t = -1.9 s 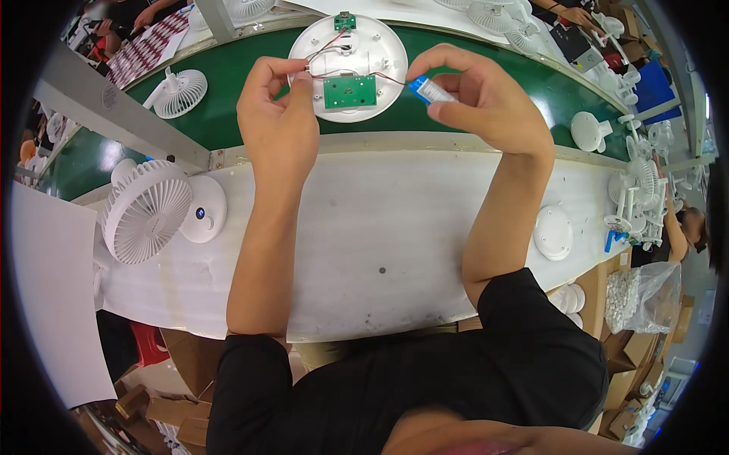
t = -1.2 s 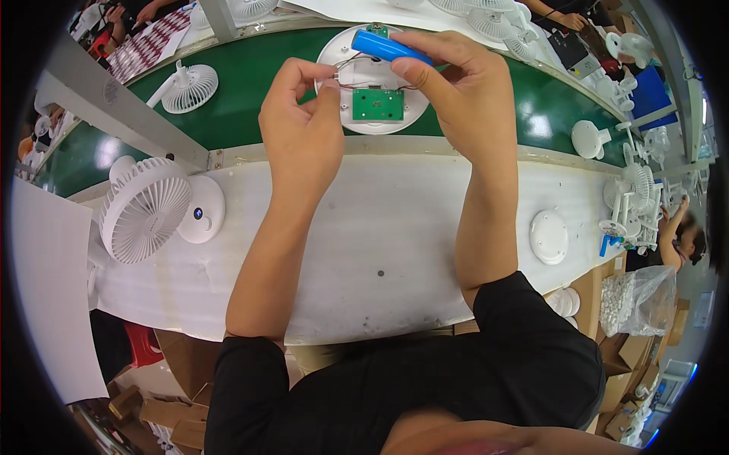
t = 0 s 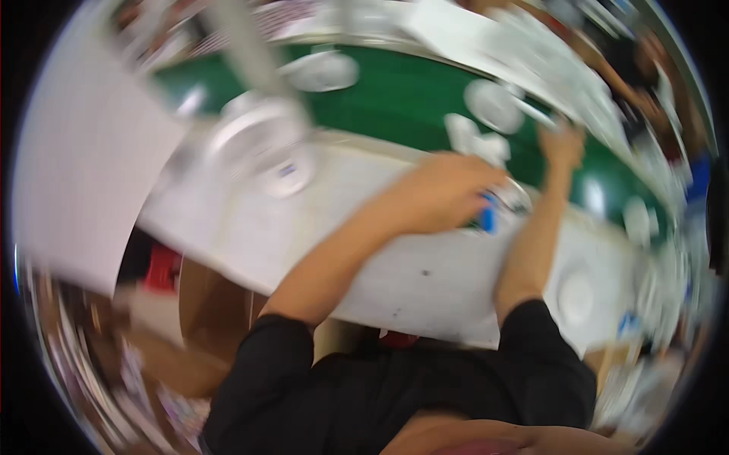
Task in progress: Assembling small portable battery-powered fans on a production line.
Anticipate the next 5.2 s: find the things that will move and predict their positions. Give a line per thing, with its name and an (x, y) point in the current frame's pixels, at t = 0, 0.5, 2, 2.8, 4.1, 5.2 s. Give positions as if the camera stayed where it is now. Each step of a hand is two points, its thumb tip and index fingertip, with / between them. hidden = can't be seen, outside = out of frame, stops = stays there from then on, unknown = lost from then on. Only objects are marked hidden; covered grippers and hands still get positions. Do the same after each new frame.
white portable fan: (490, 165) (463, 169) (441, 97) (441, 97) (348, 209) (294, 193)
blue cylindrical battery: (487, 213) (477, 203) (456, 122) (456, 122) (346, 214) (289, 196)
white portable fan: (513, 108) (580, 144) (231, 97) (195, 124) (120, 175) (120, 175)
left hand: (483, 207)/(502, 183) (448, 221)/(442, 197) (201, 107)/(195, 127) (185, 140)/(165, 151) (278, 227)/(283, 201) (248, 206)/(248, 178)
right hand: (544, 127)/(559, 117) (578, 126)/(581, 106) (426, 249)/(416, 247) (386, 295)/(377, 290) (358, 250)/(378, 174) (525, 171)/(544, 159)

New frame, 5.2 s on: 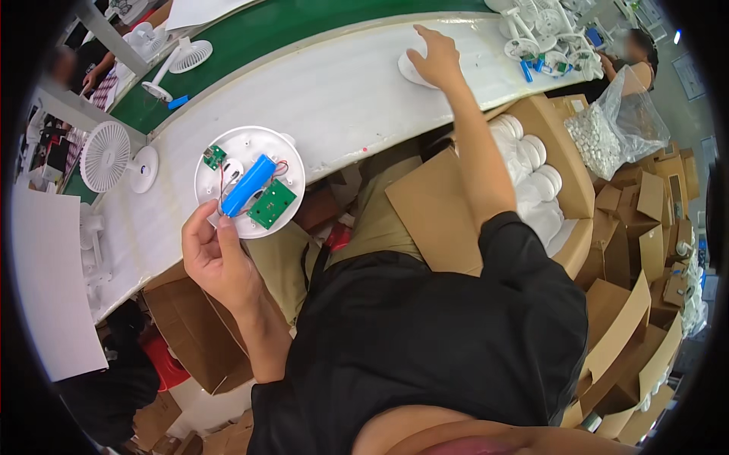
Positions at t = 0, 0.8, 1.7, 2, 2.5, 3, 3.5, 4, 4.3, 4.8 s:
white portable fan: (249, 182) (289, 152) (335, 169) (340, 189) (361, 195) (336, 178) (343, 181) (359, 141) (342, 189) (341, 181)
blue cylindrical battery: (247, 185) (291, 193) hidden hidden hidden hidden hidden hidden hidden hidden
round white base cover: (417, 68) (351, 154) (376, 201) (384, 220) (402, 235) (345, 231) (323, 260) (318, 272) (317, 310) (318, 297)
left hand: (221, 219)/(205, 197) (292, 208)/(242, 182) (363, 249)/(317, 196) (372, 262)/(325, 210) (381, 264)/(342, 216) (203, 233)/(260, 207) (285, 283)/(314, 230) (156, 240)/(236, 239) (246, 341)/(297, 300) (194, 323)/(282, 292)
right hand: (412, 43)/(420, 25) (386, 130)/(368, 81) (401, 194)/(372, 130) (405, 228)/(371, 156) (408, 263)/(367, 208) (386, 250)/(363, 186) (347, 262)/(283, 223) (384, 277)/(275, 204) (349, 308)/(270, 235) (340, 309)/(262, 223)

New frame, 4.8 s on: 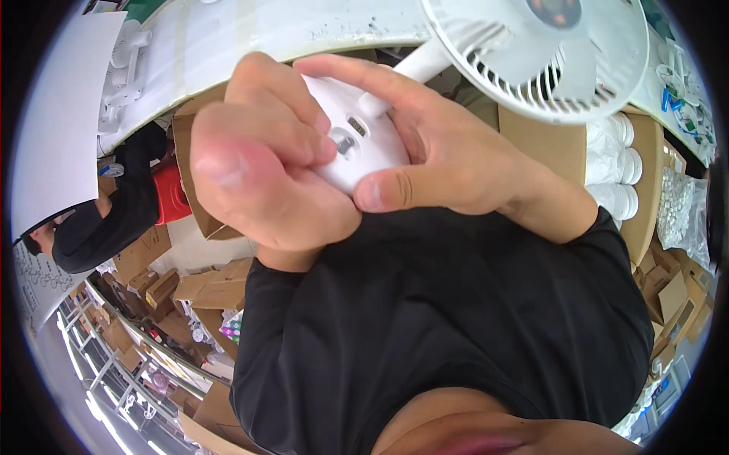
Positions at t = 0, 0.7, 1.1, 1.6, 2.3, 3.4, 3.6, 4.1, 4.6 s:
white portable fan: (431, 66) (463, 74) (478, 81) outside outside outside stops
round white base cover: (345, 173) (356, 152) (365, 164) (468, 16) hidden outside stops
left hand: (193, 158)/(308, 154) (235, 96)/(357, 95) (227, 153)/(362, 107) outside outside outside outside outside outside
right hand: (358, 198)/(316, 80) (397, 201)/(347, 58) (405, 235)/(354, 42) (463, 40)/(464, 5) unknown

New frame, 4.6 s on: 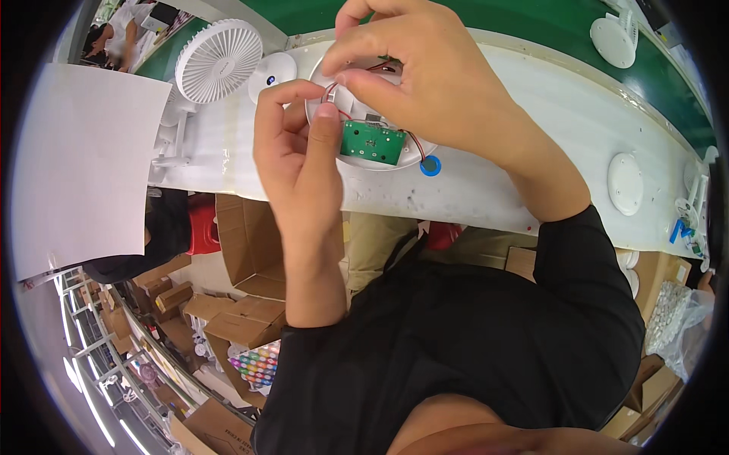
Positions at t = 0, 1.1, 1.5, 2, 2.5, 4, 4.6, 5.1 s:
white portable fan: (370, 114) (417, 412) (443, 449) outside (368, 435) (427, 388) (430, 356) (438, 320)
blue cylindrical battery: (429, 166) (469, 344) outside (399, 448) (374, 405) (437, 345) hidden hidden
round white base cover: (625, 183) (625, 183) (625, 183) (625, 183) (625, 183) (521, 297) (451, 302) (441, 312)
left hand: (324, 108)/(317, 91) (416, 267)/(425, 262) (444, 312)/(452, 307) (403, 316)/(397, 294) (368, 297)/(357, 272) (391, 316)/(377, 291) (388, 327)/(372, 301) (406, 348)/(397, 311)
right hand: (354, 79)/(335, 68) (499, 237)/(502, 219) (526, 324)/(540, 316) (472, 300)/(468, 289) (435, 309)/(424, 296) (542, 339)/(577, 305) (464, 349)/(493, 318) (457, 351)/(480, 316)

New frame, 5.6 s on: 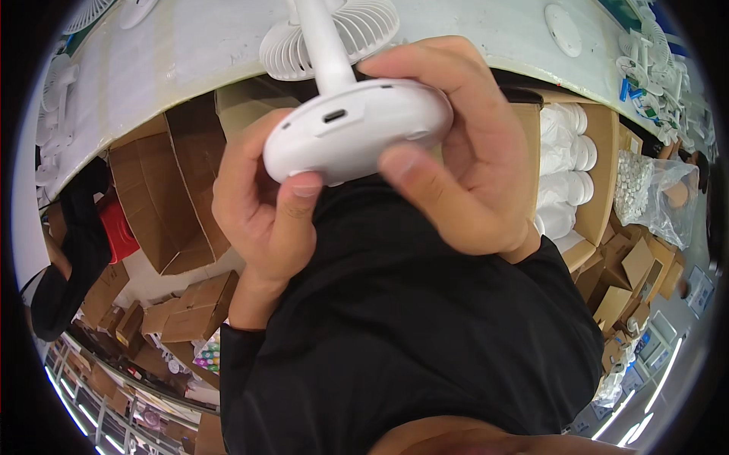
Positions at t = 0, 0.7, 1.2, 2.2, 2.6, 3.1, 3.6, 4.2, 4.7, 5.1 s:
white portable fan: (339, 85) hidden hidden hidden hidden hidden hidden outside outside hidden
round white base cover: (358, 134) (318, 227) (187, 260) (175, 294) (176, 319) (181, 355) (190, 395) (155, 117) outside hidden
left hand: (312, 168)/(286, 110) (150, 163)/(264, 87) (74, 272)/(160, 176) (51, 226)/(167, 182) (80, 340)/(186, 270) (89, 292)/(219, 249) (106, 300)/(245, 231) (153, 22)/(199, 12) outside (212, 19)/(216, 8)
right hand: (387, 151)/(377, 66) (344, 198)/(345, 135) (270, 188)/(228, 97) (257, 254)/(214, 103) (250, 282)/(191, 117) (259, 290)/(203, 110) (309, 301)/(211, 86) (265, 147)/(220, 60) outside outside

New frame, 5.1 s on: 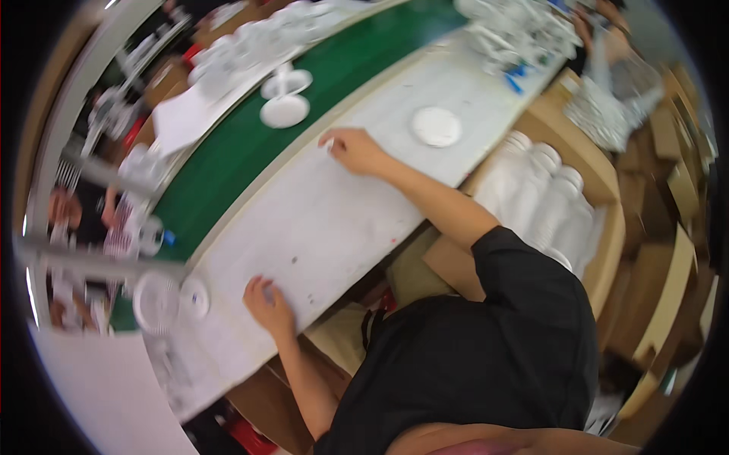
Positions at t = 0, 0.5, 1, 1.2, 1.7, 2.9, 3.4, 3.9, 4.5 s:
stack of white base covers: hidden (534, 267) (534, 271) (539, 265) (558, 229) (414, 149) stops
stack of white base covers: (567, 182) (567, 182) (567, 182) (567, 182) (567, 182) (555, 182) (447, 139) (362, 154) (362, 154)
round white base cover: hidden hidden hidden hidden hidden hidden (558, 195) (558, 195) (531, 154)
left hand: (274, 291)/(271, 284) (254, 288)/(254, 279) (233, 279)/(232, 269) (234, 279)/(232, 269) (255, 289)/(253, 280) (243, 296)/(243, 289) (249, 298)/(250, 290) (235, 293)/(235, 286) (242, 295)/(243, 288)
right hand: (341, 147)/(328, 144) (551, 175)/(553, 168) (535, 277)/(541, 251) (536, 281)/(538, 250) (564, 233)/(570, 206) (561, 191)/(566, 177) (462, 140)/(473, 115) (474, 132)/(472, 122) (534, 161)/(538, 150)

